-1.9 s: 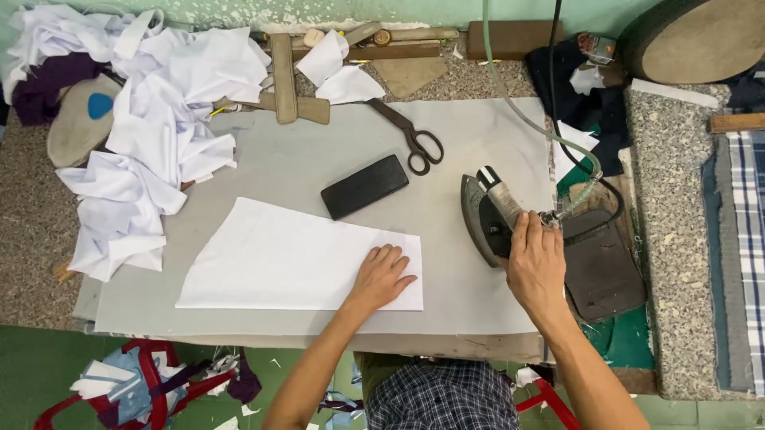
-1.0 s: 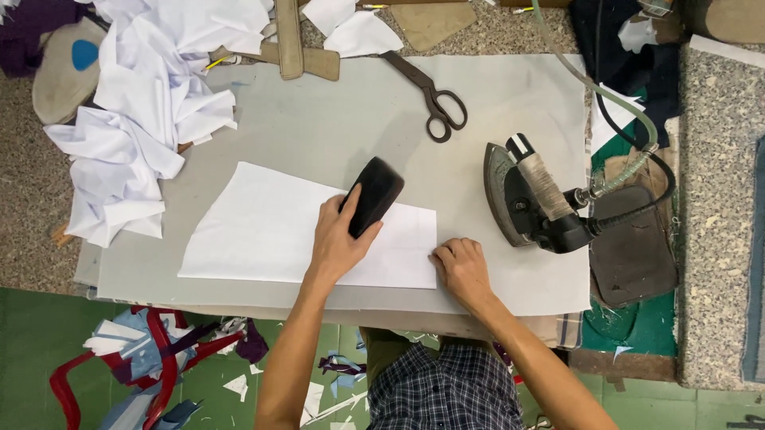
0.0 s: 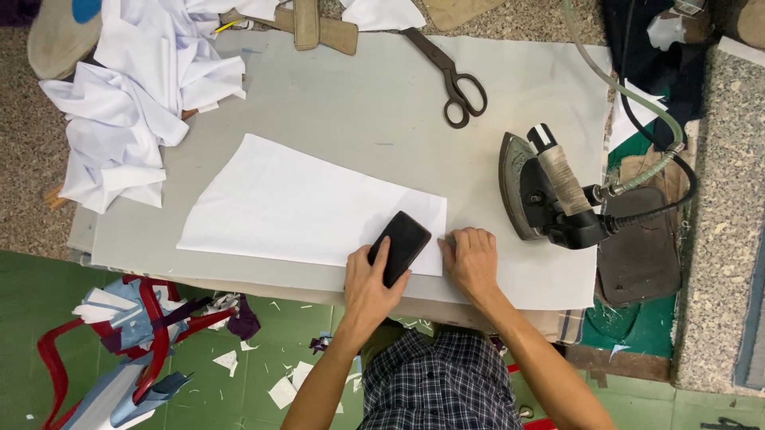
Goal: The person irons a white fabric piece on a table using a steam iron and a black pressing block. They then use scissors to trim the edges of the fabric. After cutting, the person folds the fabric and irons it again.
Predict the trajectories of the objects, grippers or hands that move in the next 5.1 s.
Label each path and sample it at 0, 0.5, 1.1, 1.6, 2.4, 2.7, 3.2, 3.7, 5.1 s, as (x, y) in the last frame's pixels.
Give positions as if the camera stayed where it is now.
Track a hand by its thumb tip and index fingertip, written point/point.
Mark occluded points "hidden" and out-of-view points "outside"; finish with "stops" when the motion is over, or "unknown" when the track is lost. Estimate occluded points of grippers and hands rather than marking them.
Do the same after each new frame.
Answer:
steam iron: (547, 193) (547, 193) (546, 193) (503, 191) (275, 247) (245, 247) (262, 249) (266, 248) (164, 248)
black pressing block: (398, 247) (435, 230) (427, 240) (427, 240) (427, 240) (427, 240) (427, 240) (426, 238) (261, 254)
left hand: (406, 272)/(387, 237) (455, 254)/(428, 223) (370, 293)/(356, 271) (323, 255)/(312, 223) (215, 223)/(206, 198) (168, 227)/(144, 213) (426, 279)/(394, 254) (438, 254)/(445, 253) (283, 258)/(254, 244)
right hand: (445, 243)/(453, 238) (524, 237)/(540, 223) (556, 193)/(581, 166) (503, 170)/(525, 177) (267, 263)/(280, 233) (234, 258)/(254, 235) (221, 256)/(237, 232) (229, 261)/(252, 233) (141, 267)/(154, 243)

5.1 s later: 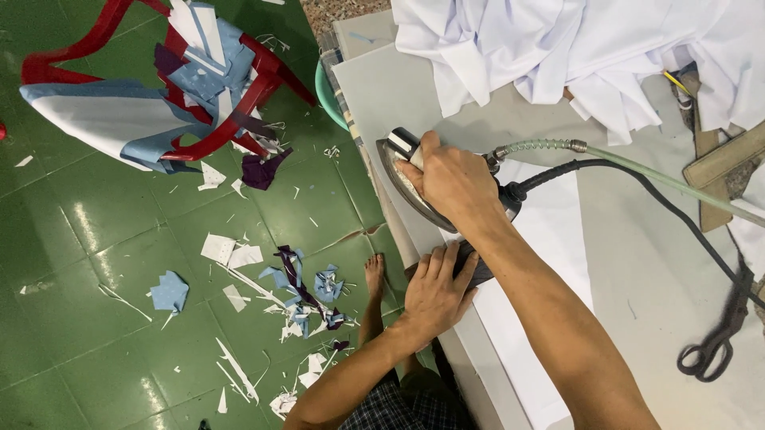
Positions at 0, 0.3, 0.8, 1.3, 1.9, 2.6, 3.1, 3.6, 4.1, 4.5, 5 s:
steam iron: (442, 182) (435, 173) (428, 159) (537, 158) (494, 280) (524, 350) (518, 346) (527, 358) (550, 427) outside (558, 426)
black pressing block: (469, 265) (463, 265) (461, 267) (441, 199) (412, 187) stops
left hand: (474, 287)/(477, 255) (477, 285)/(477, 254) (477, 285)/(477, 253) (447, 223)/(449, 190) (429, 224)/(427, 188) outside outside/(574, 424) outside/(573, 427) outside outside outside
right hand: (402, 165)/(431, 158) (397, 156)/(425, 148) (387, 140)/(416, 134) (481, 164)/(522, 132) (457, 272)/(483, 257) (498, 337)/(505, 307) (494, 333)/(499, 307) (492, 333)/(518, 333) (525, 408)/(545, 397) (531, 429)/(550, 415) (528, 409)/(553, 404)

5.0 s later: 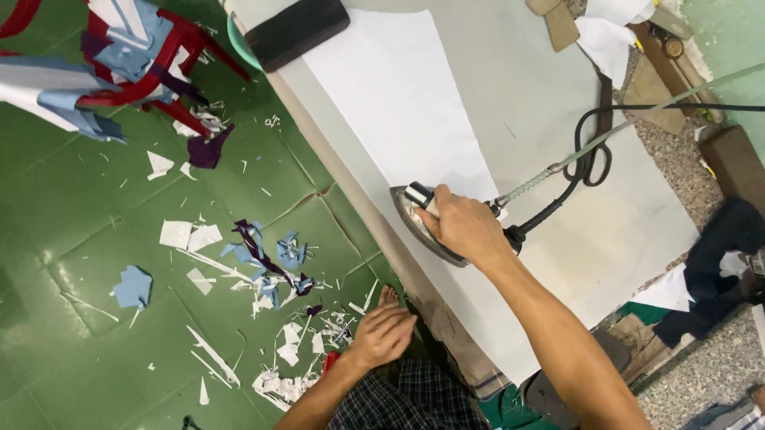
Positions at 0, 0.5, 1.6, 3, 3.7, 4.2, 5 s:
steam iron: (449, 225) (458, 215) (520, 316) (484, 174) (383, 13) outside outside
black pressing block: (296, 30) (296, 30) (421, 210) (312, 5) (323, 74) (347, 50) (321, 25)
left hand: (413, 328)/(416, 320) (333, 164)/(331, 146) (407, 231)/(444, 225) (320, 36)/outside (310, 96)/(343, 73) (340, 78)/(366, 51) (324, 56)/(335, 18)
right hand: (417, 212)/(445, 209) (420, 211)/(440, 201) (520, 295)/(539, 304) (478, 151)/(502, 152) outside outside outside

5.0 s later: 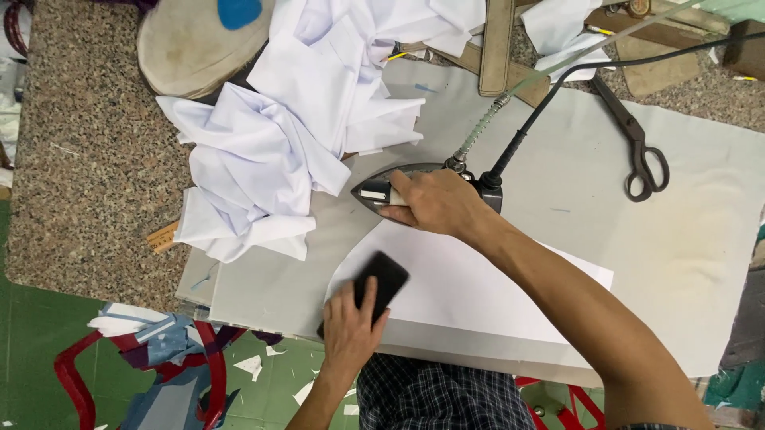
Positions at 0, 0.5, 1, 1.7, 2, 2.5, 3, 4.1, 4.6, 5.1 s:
steam iron: (424, 197) (456, 244) (574, 301) (694, 335) (744, 340) (747, 341) (716, 332) (473, 241) (613, 300) (726, 323)
black pressing block: (366, 293) (353, 307) (432, 257) (567, 286) (628, 309) (635, 312) (512, 287) (378, 287) (452, 237) (557, 264)
left hand: (389, 310)/(371, 278) (345, 327)/(374, 299) (441, 272)/(441, 240) (562, 304)/(568, 269) (627, 326)/(622, 290) (635, 330)/(629, 294) (507, 307)/(522, 280) (393, 300)/(396, 276) (445, 256)/(471, 223) (544, 283)/(573, 247)
right hand: (382, 211)/(405, 188) (411, 246)/(440, 226) (555, 283)/(574, 284) (693, 315)/(699, 321) outside (730, 368)/(762, 354) (723, 309)/(727, 298) (434, 226)/(459, 223) (598, 273)/(614, 282) (714, 304)/(722, 307)

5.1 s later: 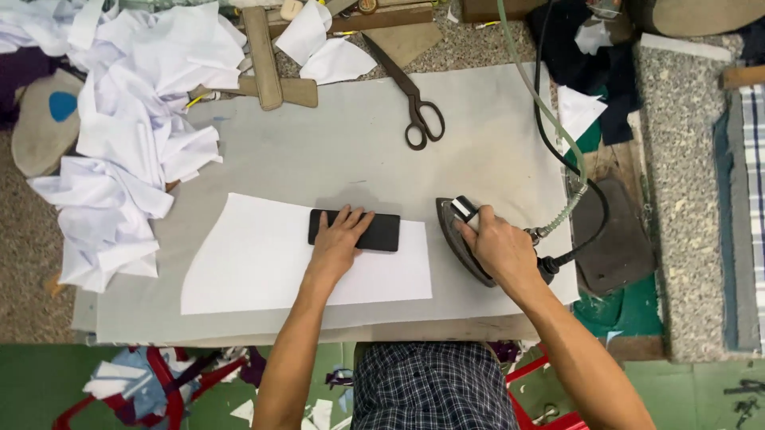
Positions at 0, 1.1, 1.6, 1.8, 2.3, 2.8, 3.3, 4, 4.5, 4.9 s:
white tapered fabric piece: (301, 258) (301, 258) (314, 256) (318, 251) (313, 257) (337, 276) (276, 173) (321, 258) stops
steam iron: (485, 241) (524, 212) (509, 196) stops
black pressing block: (354, 231) (357, 173) (347, 167) stops
left hand: (357, 251)/(373, 213) (362, 190)/(354, 164) (191, 293)/(174, 296) (211, 292)/(201, 300) (223, 278)/(222, 277) (323, 281)/(301, 263) (158, 229)/(150, 222) (211, 295)/(219, 290) (259, 303)/(246, 277) (263, 308)/(234, 288)
right hand: (458, 225)/(483, 228) (506, 182)/(535, 189) (520, 215)/(521, 189) (460, 225)/(464, 191) (394, 230)/(391, 213) (307, 273)/(268, 280) (356, 137)/(316, 123) (459, 307)/(441, 292) (419, 296)/(417, 283) (498, 257)/(519, 236)

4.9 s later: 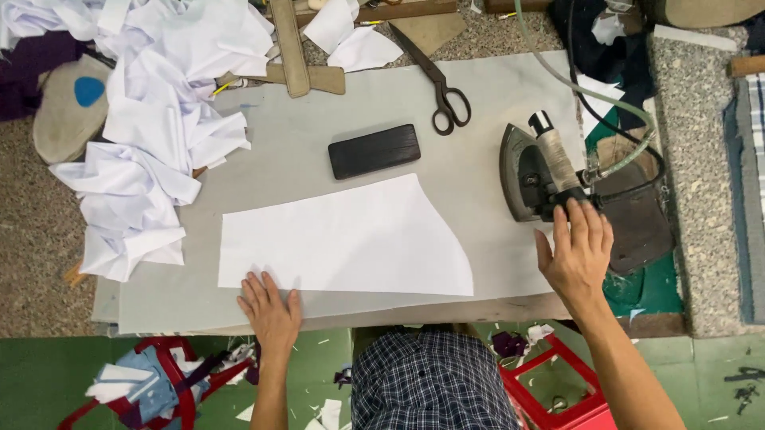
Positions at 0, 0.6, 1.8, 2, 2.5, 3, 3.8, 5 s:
steam iron: (543, 173) (545, 176) (245, 274) (297, 268) (456, 268) (543, 216) (552, 175) (552, 175)
large dark scissors: (439, 84) (439, 84) (439, 84) (439, 84) (439, 84) (439, 84) (432, 80) (527, 370)
left hand: (292, 292)/(261, 273) (510, 312)/(504, 274) (182, 296)/(153, 277) (251, 257)/(228, 230) (277, 254)/(256, 227) (308, 254)/(279, 228) (388, 310)/(353, 294) (459, 304)/(455, 284)
right hand: (537, 230)/(558, 208) (538, 148)/(540, 147) (199, 291)/(220, 277) (250, 270)/(275, 263) (434, 244)/(459, 249) (526, 187)/(551, 187) (434, 128)/(434, 99) (531, 395)/(524, 395)

